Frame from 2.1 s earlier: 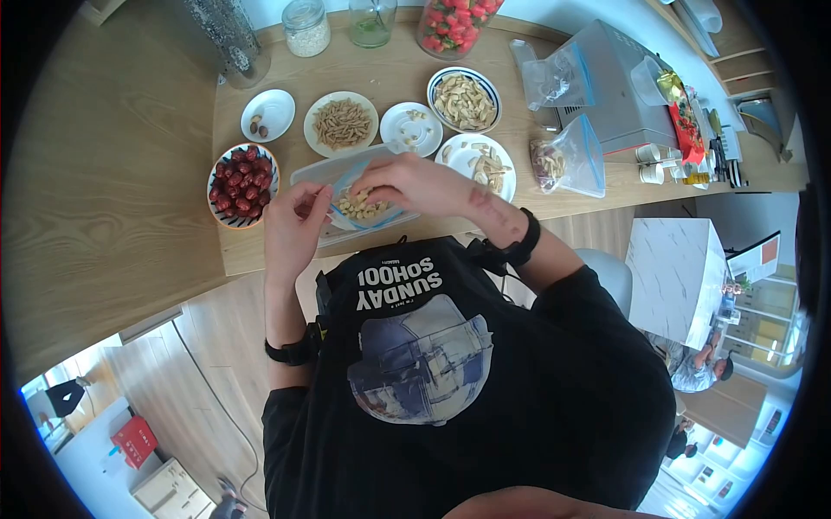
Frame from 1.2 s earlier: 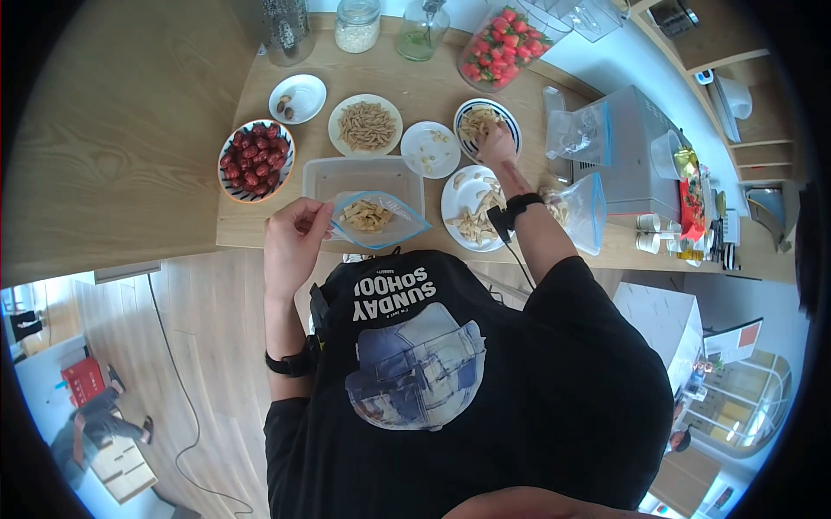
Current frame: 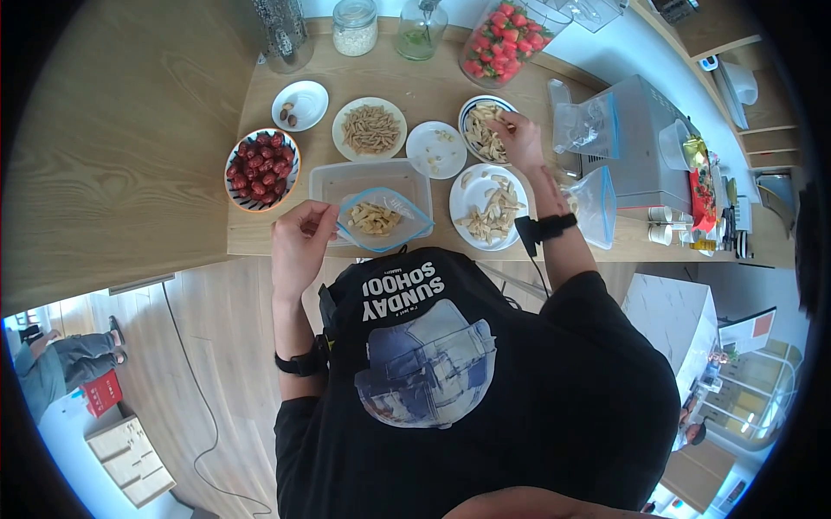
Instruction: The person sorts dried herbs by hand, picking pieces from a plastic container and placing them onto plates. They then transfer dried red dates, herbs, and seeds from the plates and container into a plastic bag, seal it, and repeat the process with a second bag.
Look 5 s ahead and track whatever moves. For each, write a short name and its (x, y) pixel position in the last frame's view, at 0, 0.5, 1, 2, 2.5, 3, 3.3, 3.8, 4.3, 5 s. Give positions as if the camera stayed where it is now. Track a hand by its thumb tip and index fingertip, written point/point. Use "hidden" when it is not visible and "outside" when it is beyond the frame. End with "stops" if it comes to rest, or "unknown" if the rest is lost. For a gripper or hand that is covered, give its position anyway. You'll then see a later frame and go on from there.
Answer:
clear zip bag with blue seal: (380, 218) (373, 215) (368, 230) (362, 229) (362, 226) (362, 226) (363, 227) (368, 226) (358, 225) (349, 225)
pinch of yellowish herb slices: (495, 122) (378, 206) hidden hidden hidden hidden hidden hidden hidden hidden
bunch of thin tan root sticks: hidden hidden hidden (356, 134) (355, 133) (354, 134) (355, 128) (365, 109) (358, 197) (358, 231)
left hand: (333, 211)/(334, 213) (338, 201)/(337, 202) (323, 229)/(324, 226) (323, 228)/(322, 228) (328, 227)/(323, 226) (327, 227)/(323, 224) (327, 228)/(323, 227) (324, 222)/(325, 223) (326, 210)/(326, 211) (322, 216)/(321, 218)
right hand: (492, 124)/(498, 124) (391, 212)/(383, 201) (369, 150)/(363, 120) (353, 138)/(353, 124) (353, 138)/(354, 125) (349, 135)/(356, 124) (347, 122)/(358, 117) (358, 81)/(354, 103) (342, 205)/(353, 198) (369, 243)/(356, 230)

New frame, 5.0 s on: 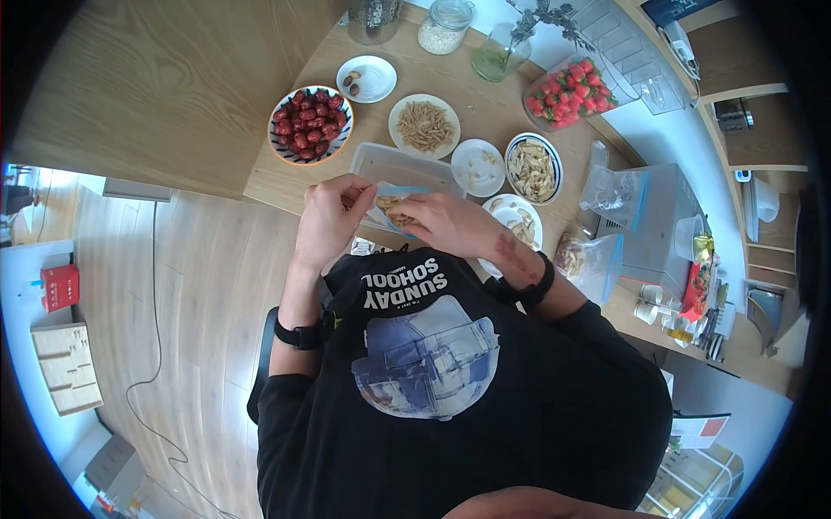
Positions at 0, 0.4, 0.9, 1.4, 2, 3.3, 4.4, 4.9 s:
clear zip bag with blue seal: (393, 208) (387, 207) (408, 208) (415, 207) (416, 209) (412, 213) (422, 209) (424, 211)
handful of dried red dates: hidden hidden (308, 134) (311, 131) (304, 138) (343, 145) (432, 216) (433, 217)
left hand: (372, 190)/(369, 192) (320, 174)/(313, 163) (318, 151)/(307, 127) (323, 151)/(320, 131) (314, 149)/(313, 133) (352, 148)/(359, 131) (355, 87)/(370, 76) (365, 86)/(370, 81)
right hand: (406, 231)/(397, 215) (404, 229)/(397, 214) (444, 234)/(444, 222) (460, 222)/(461, 215) (472, 208)/(473, 200) (454, 227)/(461, 218) (471, 219)/(472, 215) (467, 221)/(470, 216)

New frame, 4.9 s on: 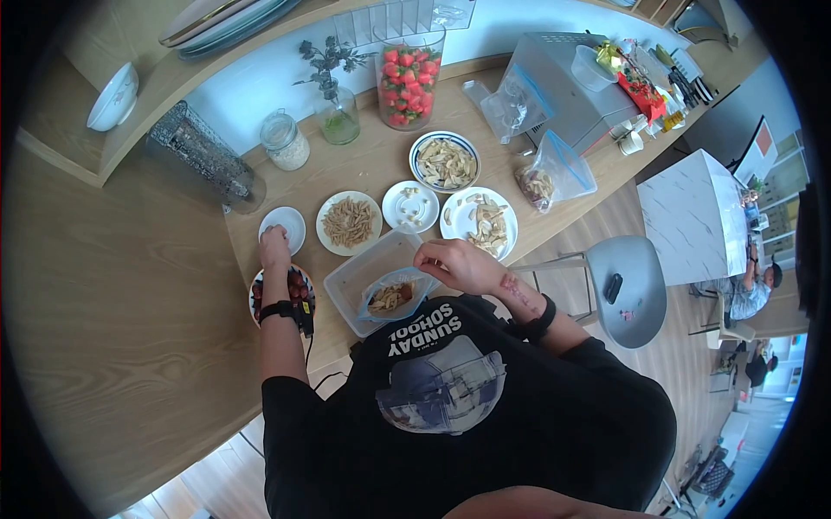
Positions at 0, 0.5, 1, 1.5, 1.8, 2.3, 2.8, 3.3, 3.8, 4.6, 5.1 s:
pinch of round brown seeds: (271, 232) (280, 237) (378, 293) hidden hidden hidden hidden hidden hidden hidden hidden
left hand: (285, 239)/(284, 232) (281, 245)/(281, 232) (387, 303)/(392, 278) (389, 295)/(383, 278) (365, 296)/(359, 286) (369, 301)/(363, 296) (372, 312)/(362, 311) (370, 329)/(363, 327) (360, 320)/(357, 318) (360, 305)/(355, 304) (352, 301)/(347, 301)
right hand: (426, 270)/(425, 264) (429, 271)/(426, 266) (417, 275)/(410, 271) (428, 263)/(420, 248) (475, 243)/(471, 224) (475, 231)/(473, 219) (458, 228)/(464, 201) (464, 229)/(468, 213) (463, 229)/(465, 215) (469, 231)/(475, 220) (469, 231)/(472, 220)

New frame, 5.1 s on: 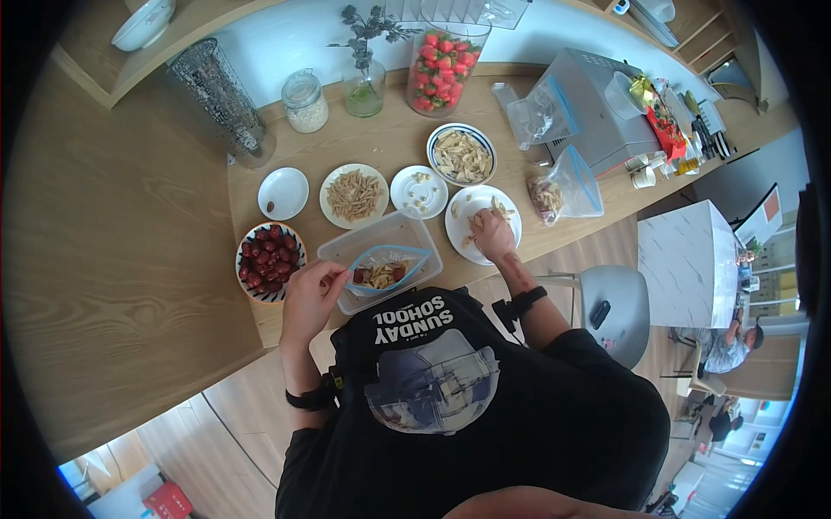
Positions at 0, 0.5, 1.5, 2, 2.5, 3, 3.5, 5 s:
handful of pale herb slices: (478, 222) (482, 222) (473, 237) (473, 236) (474, 233) (475, 239) (474, 232) (482, 235)
left hand: (347, 273)/(342, 273) (346, 274)/(341, 274) (357, 289)/(352, 287) (359, 291)/(354, 289) (356, 289)/(351, 287) (358, 283)/(352, 282) stops
right hand: (474, 227)/(478, 218) (482, 218)/(485, 215) (467, 245)/(472, 233) (469, 244)/(472, 233) (472, 238)/(474, 229) (478, 248)/(470, 233) (474, 240)/(476, 233) (481, 217)/(478, 230)

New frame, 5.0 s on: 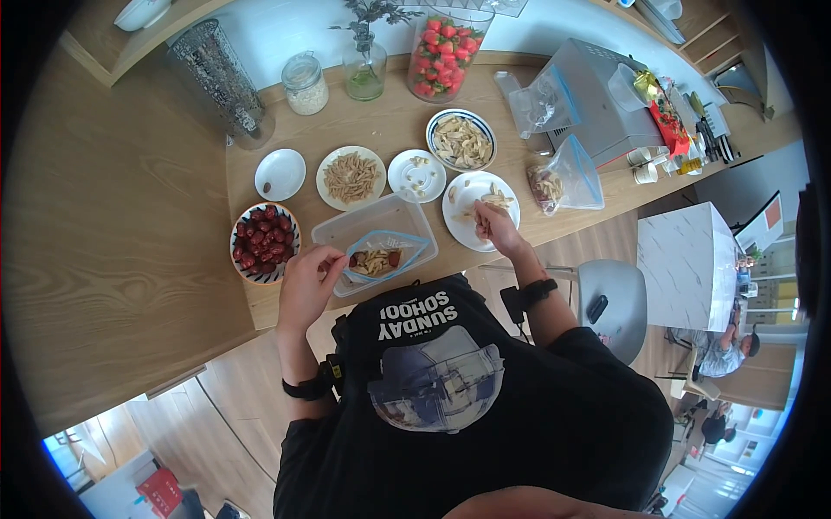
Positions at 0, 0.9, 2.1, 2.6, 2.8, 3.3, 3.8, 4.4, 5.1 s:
handful of pale herb slices: (479, 221) (480, 222) (489, 219) (493, 212) (490, 216) (484, 217) (487, 215) (403, 228) (371, 262)
right hand: (479, 203)/(475, 215) (474, 229)/(483, 221) (485, 218)/(490, 215) (493, 194)/(486, 203) (493, 188)/(485, 202) (487, 201)/(476, 205) (488, 198)/(483, 203) (394, 238)/(391, 236) (391, 271)/(370, 262)

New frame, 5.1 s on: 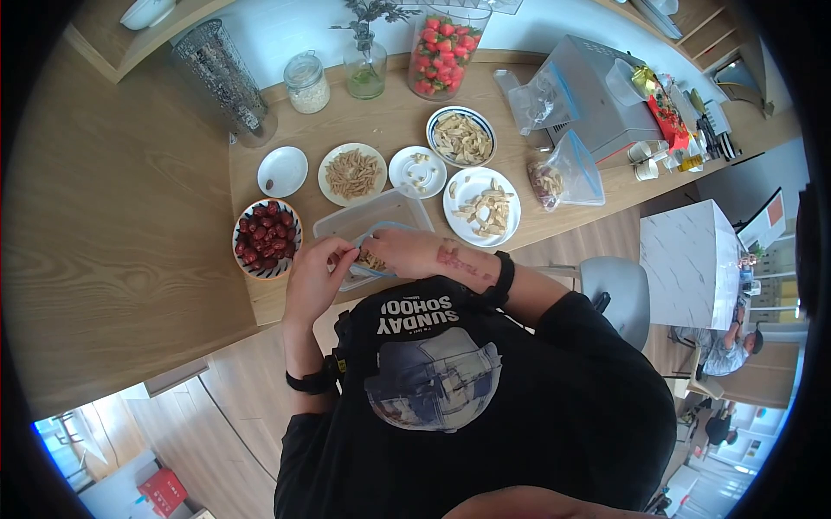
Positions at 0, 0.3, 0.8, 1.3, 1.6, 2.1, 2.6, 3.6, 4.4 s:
right hand: (391, 264)/(371, 255) (388, 261)/(368, 255) (401, 234)/(398, 228) (413, 243)/(413, 233) (398, 249)/(393, 230) (430, 213)/(429, 204) (440, 217)/(437, 208) (443, 225)/(441, 217) (443, 223)/(441, 216)

